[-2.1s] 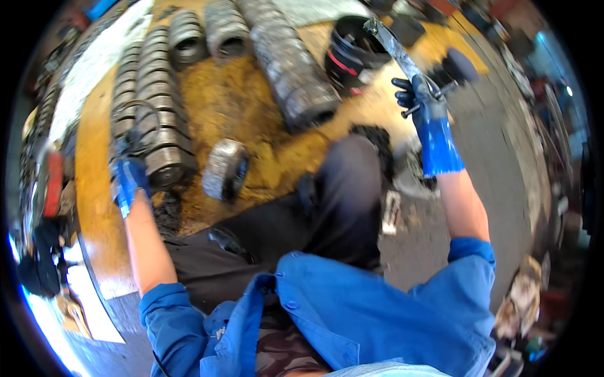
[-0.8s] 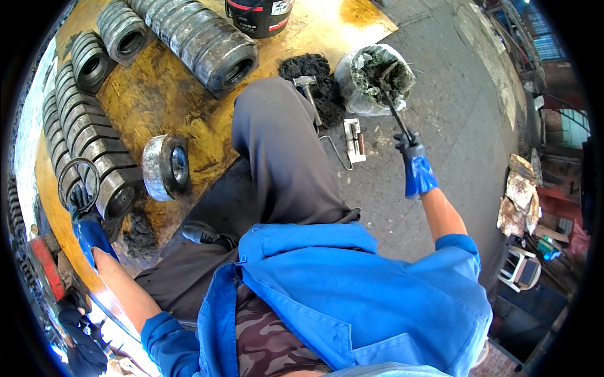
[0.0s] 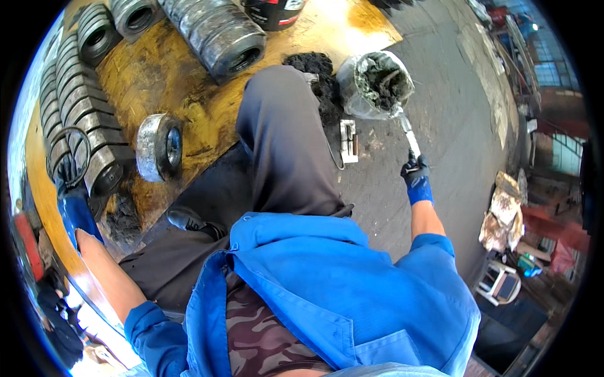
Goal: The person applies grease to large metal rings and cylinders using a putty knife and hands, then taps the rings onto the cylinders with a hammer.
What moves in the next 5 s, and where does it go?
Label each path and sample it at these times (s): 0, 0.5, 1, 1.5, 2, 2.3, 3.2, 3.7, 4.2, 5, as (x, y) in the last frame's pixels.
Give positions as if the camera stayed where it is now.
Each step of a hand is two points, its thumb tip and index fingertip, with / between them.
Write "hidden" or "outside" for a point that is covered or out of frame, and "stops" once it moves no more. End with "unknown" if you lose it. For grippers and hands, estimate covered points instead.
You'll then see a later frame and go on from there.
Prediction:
thin dark metal ring: (68, 156) (57, 139) (43, 146) (37, 160) (51, 165) (64, 164) (110, 166) (76, 149) (94, 134) (81, 139)
long flat steel putty knife: (409, 134) outside (74, 112) (73, 148) (85, 141) (92, 131) (127, 133) (134, 93) (127, 92) (130, 115)
long steel bolt: (413, 169) (340, 145) (125, 109) (120, 141) (131, 135) (141, 118) (166, 111) (178, 93) (171, 96) (177, 94)
left hand: (65, 187)/(68, 178) (53, 166)/(53, 153) (48, 176)/(44, 155) (47, 170)/(45, 139) (51, 181)/(52, 163) (50, 187)/(59, 173) (100, 170)/(98, 161) (68, 168)/(74, 160) (83, 150)/(88, 144) (76, 157)/(84, 150)
right hand: (421, 153)/(412, 150) outside (102, 93)/(95, 118) (95, 132)/(92, 149) (107, 119)/(102, 148) (114, 104)/(114, 140) (136, 110)/(141, 129) (154, 76)/(148, 101) (145, 77)/(139, 95) (149, 87)/(144, 112)

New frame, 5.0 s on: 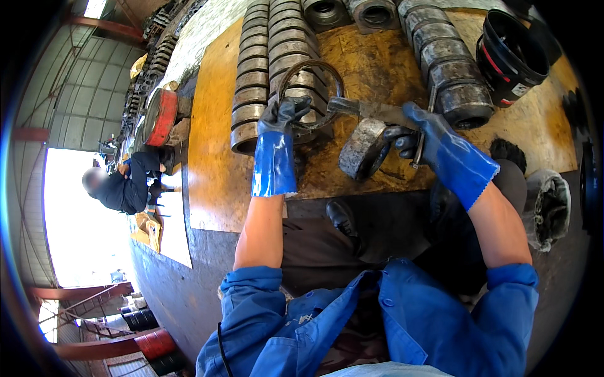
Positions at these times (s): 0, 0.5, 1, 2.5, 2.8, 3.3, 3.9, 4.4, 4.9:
thin dark metal ring: (311, 94) (324, 105) (322, 108) (323, 101) (286, 80) (289, 78) (316, 92) (320, 94) (280, 75)
long flat steel putty knife: (374, 111) (372, 96) (352, 112) (374, 91) (378, 95) (378, 87) (380, 81) (366, 88) (372, 84)
long steel bolt: (426, 126) (430, 100) hidden (439, 111) (439, 119) (437, 118) (443, 115) (435, 117) (437, 117)
left hand: (298, 106)/(305, 104) (312, 109)/(308, 106) (305, 110)/(309, 113) (294, 103)/(305, 104) (263, 98)/(277, 91) (266, 95)/(280, 90) (284, 99)/(296, 99) (286, 99)/(301, 100) (256, 93)/(273, 88)
right hand: (406, 102)/(386, 118) (403, 96)/(396, 103) (394, 122)/(390, 121) (418, 87)/(404, 95) (419, 91)/(402, 104) (422, 89)/(405, 97) (429, 86)/(412, 90) (418, 84)/(397, 98) (422, 86)/(401, 96)

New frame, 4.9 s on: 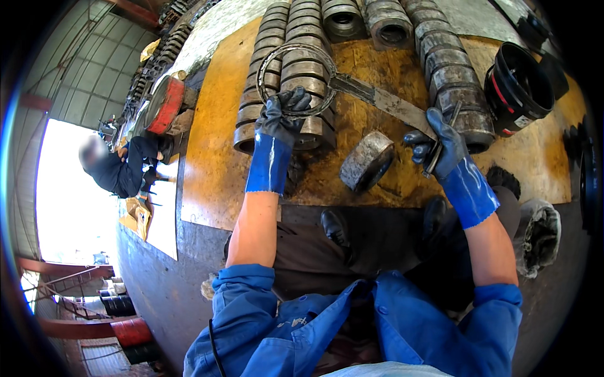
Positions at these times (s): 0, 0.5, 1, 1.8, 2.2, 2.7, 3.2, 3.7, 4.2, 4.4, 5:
thin dark metal ring: (296, 80) (336, 103) (325, 96) (356, 95) (349, 100) (341, 109) (317, 100) (316, 119) (313, 109) (313, 101) (302, 92)
long flat steel putty knife: (386, 101) (378, 106) (384, 108) (380, 105) (376, 109) (361, 120) (388, 114) (372, 110) (373, 108) (377, 106) (366, 118)
long steel bolt: (443, 139) (439, 139) (436, 137) (426, 119) (416, 122) hidden hidden hidden (410, 123) (423, 122) (413, 142)
left hand: (270, 94)/(287, 92) (304, 106)/(316, 105) (301, 107)/(310, 107) (296, 122)/(299, 111) (353, 76)/(334, 75) (344, 91)/(328, 88) (303, 89)/(295, 95) (303, 108)/(298, 113) (302, 102)/(303, 105) (295, 99)/(302, 102) (290, 108)/(297, 108)
right hand: (433, 109)/(411, 116) (429, 107)/(408, 116) (423, 112)/(406, 119) (404, 116)/(389, 112) (394, 122)/(386, 113) (379, 143)/(372, 129) (409, 135)/(397, 115) (400, 131)/(392, 117) (400, 129)/(393, 126) (399, 122)/(391, 120) (390, 128)/(384, 136)

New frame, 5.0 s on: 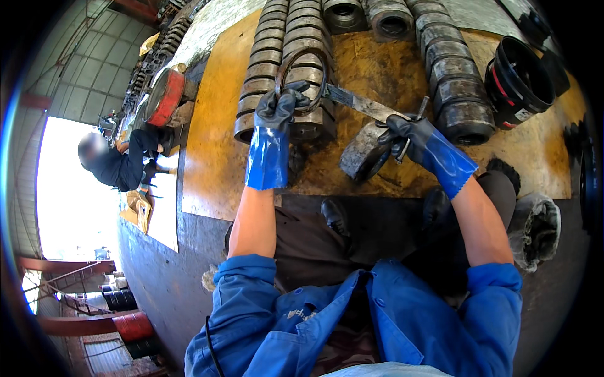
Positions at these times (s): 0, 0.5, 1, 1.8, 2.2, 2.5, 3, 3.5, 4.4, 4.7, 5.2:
thin dark metal ring: (303, 80) (292, 65) (277, 52) (254, 54) (258, 53) (264, 54) (287, 61) (263, 57) (257, 62) (268, 72) (280, 70)
long flat steel putty knife: (366, 106) (346, 104) (338, 100) (337, 94) (340, 79) (348, 76) (351, 62) (352, 81) (352, 79) (350, 74) (359, 91)
long steel bolt: (412, 130) (399, 136) (395, 138) (394, 135) (396, 128) (401, 124) (407, 114) (405, 127) (414, 128) (416, 124) (414, 133)
left hand: (291, 96)/(297, 96) (280, 88)/(289, 86) (279, 84)/(275, 71) (253, 80)/(261, 69) (258, 82)/(264, 70) (266, 80)/(272, 72) (276, 85)/(287, 79) (248, 83)/(267, 70) (243, 90)/(252, 85) (247, 93)/(259, 93) (257, 91)/(271, 93)
right hand: (390, 116)/(384, 123) (377, 119)/(368, 128) (375, 111)/(358, 123) (381, 105)/(361, 117) (386, 97)/(362, 108) (394, 95)/(375, 101) (398, 83)/(370, 93) (395, 98)/(375, 104) (413, 98)/(373, 111) (415, 95)/(378, 109) (408, 99)/(376, 113)

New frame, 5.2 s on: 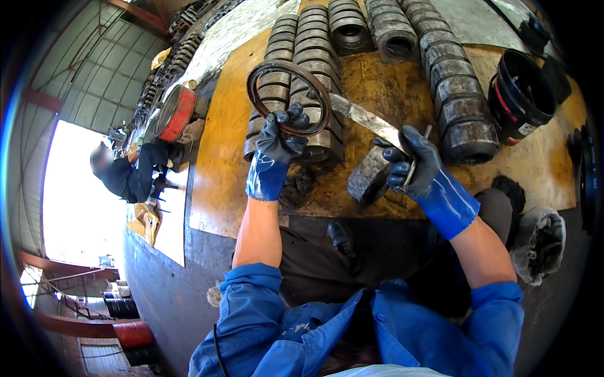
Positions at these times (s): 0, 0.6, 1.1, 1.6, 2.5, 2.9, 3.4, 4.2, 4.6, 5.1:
thin dark metal ring: (289, 97) (299, 117) (279, 85) (272, 92) (270, 103) (263, 103) (264, 104) (292, 97) (319, 135) (325, 146)
long flat steel putty knife: (364, 118) (377, 105) (436, 57) (574, 209) (525, 288) (534, 290) (519, 307) (365, 107) (342, 130) (348, 140)
long steel bolt: (417, 158) (429, 165) (468, 139) (562, 257) (512, 315) (523, 321) (516, 286) (434, 143) (401, 178) (401, 184)
left hand: (266, 117)/(280, 119) (276, 127)/(288, 129) (261, 107)/(276, 99) (254, 114)/(264, 110) (252, 116)/(261, 114) (255, 117)/(262, 113) (251, 128)/(264, 123) (274, 113)/(287, 110) (301, 133)/(309, 137) (313, 142)/(315, 145)
right hand: (411, 125)/(380, 139) (428, 119)/(398, 132) (478, 99)/(444, 90) (576, 233)/(570, 221) (519, 307)/(519, 306) (530, 312)/(525, 310) (504, 329)/(510, 321) (405, 132)/(397, 126) (400, 158)/(380, 146) (397, 159)/(377, 149)

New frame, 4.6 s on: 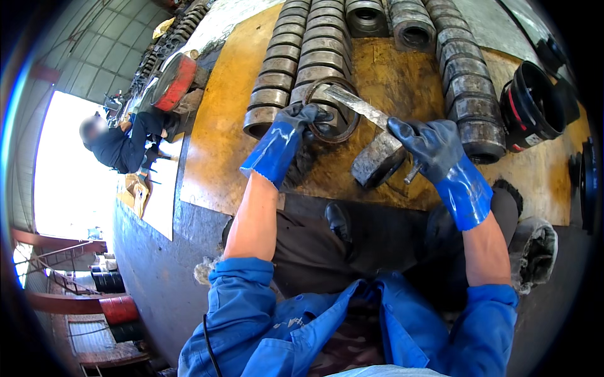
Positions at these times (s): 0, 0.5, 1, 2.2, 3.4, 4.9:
thin dark metal ring: (331, 110) (336, 122) (339, 127) (330, 72) (338, 119) (357, 120)
long flat steel putty knife: (361, 107) (366, 118) (364, 122) (378, 121) (368, 123) (394, 123)
long steel bolt: (418, 166) (417, 172) (410, 173) (425, 160) (418, 183) (440, 133)
left hand: (313, 106)/(320, 111) (324, 117)/(326, 121) (327, 121)/(327, 124) (320, 92)/(325, 89) (325, 124)/(323, 125) (338, 121)/(335, 122)
right hand: (417, 145)/(400, 129) (414, 145)/(398, 132) (410, 149)/(394, 132) (408, 137)/(393, 143) (414, 154)/(403, 140) (416, 133)/(409, 135)

